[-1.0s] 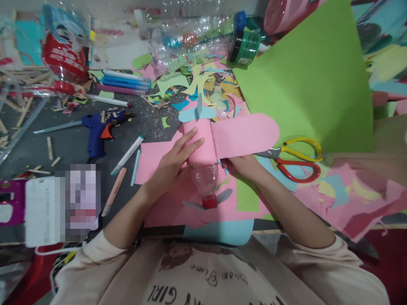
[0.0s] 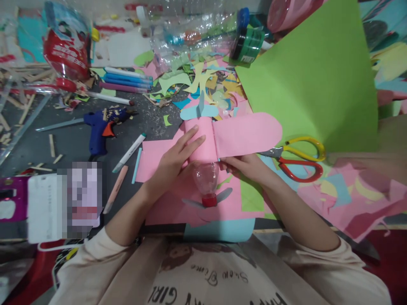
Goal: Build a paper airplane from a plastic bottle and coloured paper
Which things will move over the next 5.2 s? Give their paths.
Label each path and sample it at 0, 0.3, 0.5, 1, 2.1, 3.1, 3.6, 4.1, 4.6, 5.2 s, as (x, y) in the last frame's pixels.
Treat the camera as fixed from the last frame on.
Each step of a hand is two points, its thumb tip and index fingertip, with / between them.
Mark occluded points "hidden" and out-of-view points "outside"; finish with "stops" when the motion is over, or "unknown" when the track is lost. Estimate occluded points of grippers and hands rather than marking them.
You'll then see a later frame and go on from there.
pink paper wing with blue edge: (156, 159) (156, 159) (156, 159) (163, 164) (250, 140) (266, 140) (262, 134) (257, 133) stops
blue hot glue gun: (102, 125) (102, 125) (102, 125) (102, 125) (102, 125) (103, 120) (94, 104) (169, 133) (169, 135) (167, 135)
left hand: (199, 164)/(207, 137) (199, 164)/(206, 136) (197, 163)/(204, 134) (147, 154)/(143, 159) (217, 162)/(217, 163) (115, 137)/(80, 122) (112, 128)/(93, 116) (177, 148)/(160, 128) (170, 150)/(161, 140) (168, 150)/(158, 139)
right hand: (216, 157)/(224, 171) (215, 161)/(223, 170) (214, 161)/(224, 165) (219, 160)/(229, 171) (244, 178)/(235, 189) (238, 146)/(233, 171) (236, 137)/(235, 164) (230, 138)/(231, 168) (231, 136)/(237, 172) (228, 138)/(236, 173)

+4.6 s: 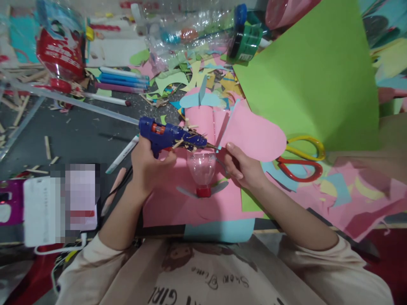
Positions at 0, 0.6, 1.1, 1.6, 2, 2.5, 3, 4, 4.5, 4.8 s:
pink paper wing with blue edge: (252, 134) (252, 133) (251, 136) (249, 138) (248, 139) (247, 138) (246, 140) (244, 145) stops
blue hot glue gun: (165, 136) (164, 136) (163, 136) (161, 136) (159, 135) (157, 134) (156, 134) (151, 130) (150, 129) (148, 128)
left hand: (168, 150)/(158, 140) (165, 151)/(155, 140) (163, 151)/(155, 141) (161, 152)/(153, 141) (161, 151)/(154, 141) (159, 151)/(151, 138) (159, 149)/(150, 138) (158, 146)/(147, 127) (156, 145)/(147, 132) (156, 144)/(145, 128)
right hand: (228, 137)/(235, 172) (225, 139)/(235, 173) (224, 142)/(236, 176) (220, 147)/(236, 180) (218, 149)/(236, 181) (218, 152)/(236, 181) (213, 154)/(236, 181) (214, 156)/(238, 186) stops

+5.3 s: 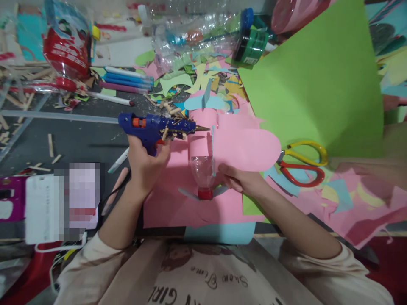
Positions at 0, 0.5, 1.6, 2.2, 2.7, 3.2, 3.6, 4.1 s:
pink paper wing with blue edge: (246, 150) (246, 151) (251, 149) (256, 140) (235, 147) (127, 109) (139, 129) (156, 139)
blue hot glue gun: (149, 128) (152, 129) (101, 109) (101, 125) stops
left hand: (167, 141)/(146, 126) (162, 145)/(146, 131) (133, 130)/(99, 114) (125, 125)/(111, 122) (217, 143)/(195, 146) (139, 120)/(134, 124) (154, 138)/(151, 128) (168, 144)/(164, 148)
right hand: (215, 162)/(238, 189) (217, 162)/(239, 190) (219, 162)/(237, 187) (228, 159)/(242, 176) (224, 175)/(223, 174) (216, 157)/(224, 173) (234, 140)/(231, 158) (230, 146)/(237, 160)

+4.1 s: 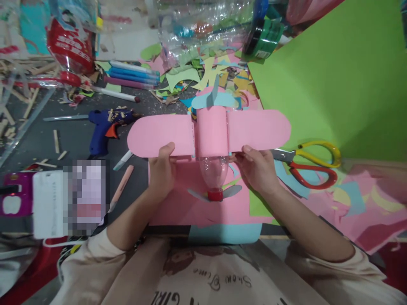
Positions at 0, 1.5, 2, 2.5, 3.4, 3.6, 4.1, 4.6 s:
right hand: (240, 145)/(246, 159) (243, 148)/(242, 157) (243, 148)/(241, 157) (241, 150)/(236, 155) (225, 158)/(222, 159) (225, 158)/(222, 161) (225, 158)/(221, 157) (222, 158)/(215, 155)

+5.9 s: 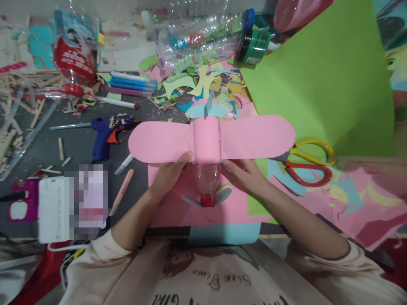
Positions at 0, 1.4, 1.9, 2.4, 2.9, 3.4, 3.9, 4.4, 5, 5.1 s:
plastic bottle airplane with pink paper body: (207, 150) (207, 150) (207, 150) (232, 103) (223, 102) stops
pink paper wing with blue edge: (161, 141) (158, 140) (159, 141) (186, 124) (214, 143) (213, 139) stops
small green paper rectangle: (258, 203) (258, 203) (258, 203) (258, 203) (258, 203) (258, 203) (258, 203) (256, 184) (216, 175) (209, 184)
large pink paper sheet: (198, 197) (198, 197) (198, 197) (198, 197) (198, 197) (198, 197) (198, 197) (206, 196) (198, 211) (198, 211)
left hand: (191, 152)/(178, 169) (191, 150)/(181, 170) (191, 151)/(181, 171) (154, 135)/(165, 142) (152, 130)/(150, 130) (164, 138)/(153, 138) (172, 148)/(173, 140) (193, 181)/(199, 178) (227, 174)/(223, 184) (218, 163)/(216, 169)
right hand: (219, 160)/(211, 160) (218, 159)/(209, 156) (220, 160)/(213, 157) (257, 90)/(256, 107) (222, 73)/(225, 84) (210, 238)/(198, 230) (210, 201)/(200, 191) (246, 190)/(246, 172) (225, 210)/(213, 194) (217, 206)/(207, 191)

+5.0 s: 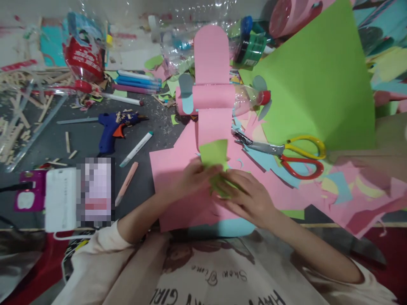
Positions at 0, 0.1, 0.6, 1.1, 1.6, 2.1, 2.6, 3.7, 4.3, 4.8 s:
small green paper rectangle: (216, 165) (209, 173) (217, 164) (209, 172) (182, 153) (174, 130) stops
light blue paper sheet: (277, 164) (277, 164) (277, 164) (277, 164) (277, 164) (275, 164) (283, 167) (221, 190) (211, 182) (207, 179)
large pink paper sheet: (202, 197) (202, 197) (202, 197) (202, 197) (211, 186) stops
left hand: (227, 164)/(222, 175) (218, 154)/(216, 161) (205, 153)/(203, 157) (205, 194)/(213, 180) (177, 172)/(187, 157) (176, 172)/(187, 157) (175, 172)/(187, 158) (199, 159)/(193, 138) (191, 159)/(196, 148) (188, 157)/(196, 147)
right hand: (224, 199)/(214, 183) (217, 196)/(207, 181) (224, 156)/(221, 155) (227, 226)/(220, 204) (237, 214)/(227, 197) (255, 181)/(248, 169) (287, 177)/(271, 167) (234, 166)/(227, 153) (287, 161)/(273, 148) (290, 162)/(279, 151)

